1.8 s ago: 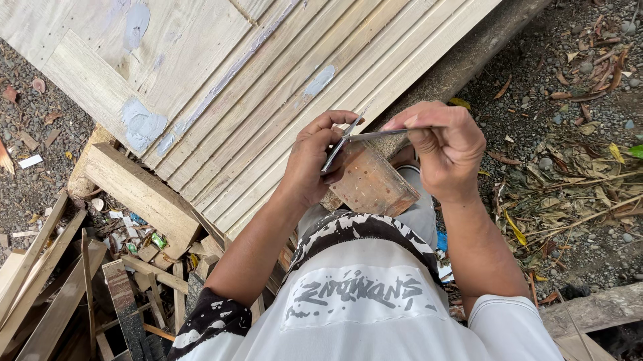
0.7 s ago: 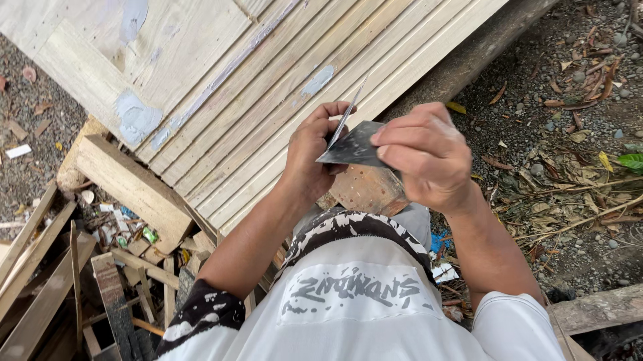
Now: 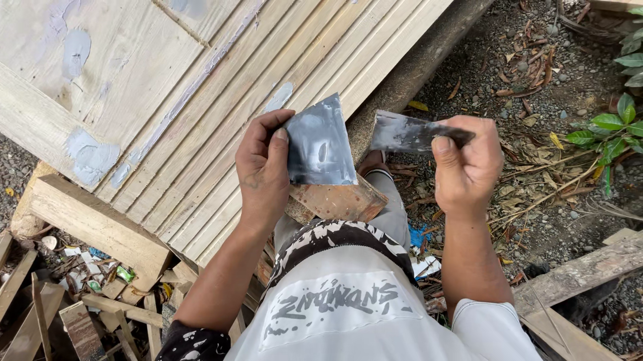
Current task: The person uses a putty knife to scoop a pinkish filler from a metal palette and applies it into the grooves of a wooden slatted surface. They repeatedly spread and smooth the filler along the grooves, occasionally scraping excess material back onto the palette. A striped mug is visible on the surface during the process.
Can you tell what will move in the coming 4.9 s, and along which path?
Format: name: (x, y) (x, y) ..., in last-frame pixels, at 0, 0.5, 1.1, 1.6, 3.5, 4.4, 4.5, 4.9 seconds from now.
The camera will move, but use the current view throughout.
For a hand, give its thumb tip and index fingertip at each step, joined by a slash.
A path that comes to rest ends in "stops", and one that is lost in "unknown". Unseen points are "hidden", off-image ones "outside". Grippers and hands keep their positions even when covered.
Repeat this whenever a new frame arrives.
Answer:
dark metal palette blade with filler smears: (318, 143) (309, 150) (308, 151) (308, 154) (306, 127) (403, 126) (411, 121) (460, 73)
gray metal putty knife blade: (414, 134) (363, 162) (400, 142) (385, 136) (523, 128) (437, 52) (451, 40) (548, 75)
left hand: (281, 130)/(292, 116) (282, 133)/(292, 122) (273, 128)/(288, 115) (275, 125)/(291, 116) (269, 115)/(280, 103) (385, 106)/(386, 98) (392, 101)/(394, 93) (441, 52)/(449, 42)
right hand: (442, 140)/(448, 131) (378, 186)/(367, 178) (418, 128)/(418, 110) (396, 119)/(392, 103) (519, 131)/(518, 129) (449, 45)/(452, 43) (465, 36)/(464, 34) (573, 72)/(569, 66)

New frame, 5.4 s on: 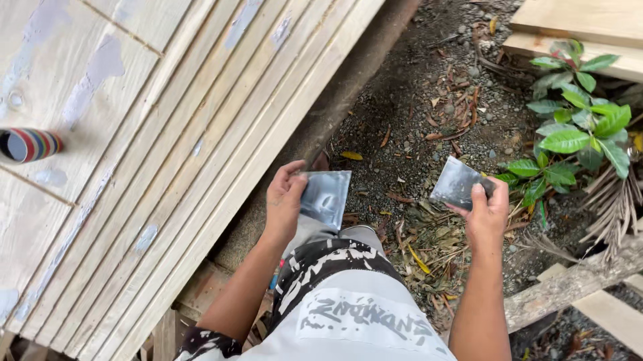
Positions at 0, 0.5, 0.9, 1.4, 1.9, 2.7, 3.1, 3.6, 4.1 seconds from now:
dark metal palette blade with filler smears: (325, 197) (267, 187) (237, 170) (224, 138) (201, 112) (197, 91) (190, 93) (192, 97) (186, 117)
gray metal putty knife blade: (461, 185) (407, 155) (325, 111) (261, 97) (241, 71) (239, 101) (229, 82) (229, 65) (224, 37)
left hand: (303, 178)/(306, 167) (242, 178)/(247, 178) (218, 173)/(221, 159) (198, 137)/(207, 125) (177, 106)/(189, 92) (176, 94)/(185, 78) (169, 91)/(179, 73) (168, 97)/(177, 78) (163, 122)/(174, 108)
right hand: (475, 188)/(477, 181) (413, 156)/(414, 146) (332, 110)/(333, 97) (263, 85)/(260, 74) (238, 59)/(238, 51) (240, 85)/(244, 80) (227, 70)/(227, 63) (225, 58)/(230, 54) (221, 22)/(223, 17)

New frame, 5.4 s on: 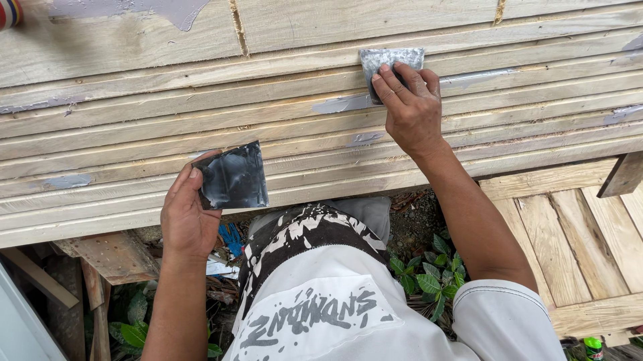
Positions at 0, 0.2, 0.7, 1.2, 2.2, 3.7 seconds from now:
dark metal palette blade with filler smears: (232, 178) (230, 178) (225, 179) (231, 176) (273, 209) (155, 307)
gray metal putty knife blade: (391, 70) (390, 71) (396, 72) (391, 65) (398, 208) (105, 278)
left hand: (196, 171)/(213, 154) (194, 171)/(210, 154) (188, 173)/(205, 155) (193, 170)/(210, 153) (242, 209)/(252, 199) (117, 312)/(125, 295)
right hand: (390, 90)/(376, 77) (389, 90)/(376, 80) (398, 87)/(383, 76) (386, 88)/(371, 75) (418, 223)/(415, 192) (154, 177)/(127, 160)

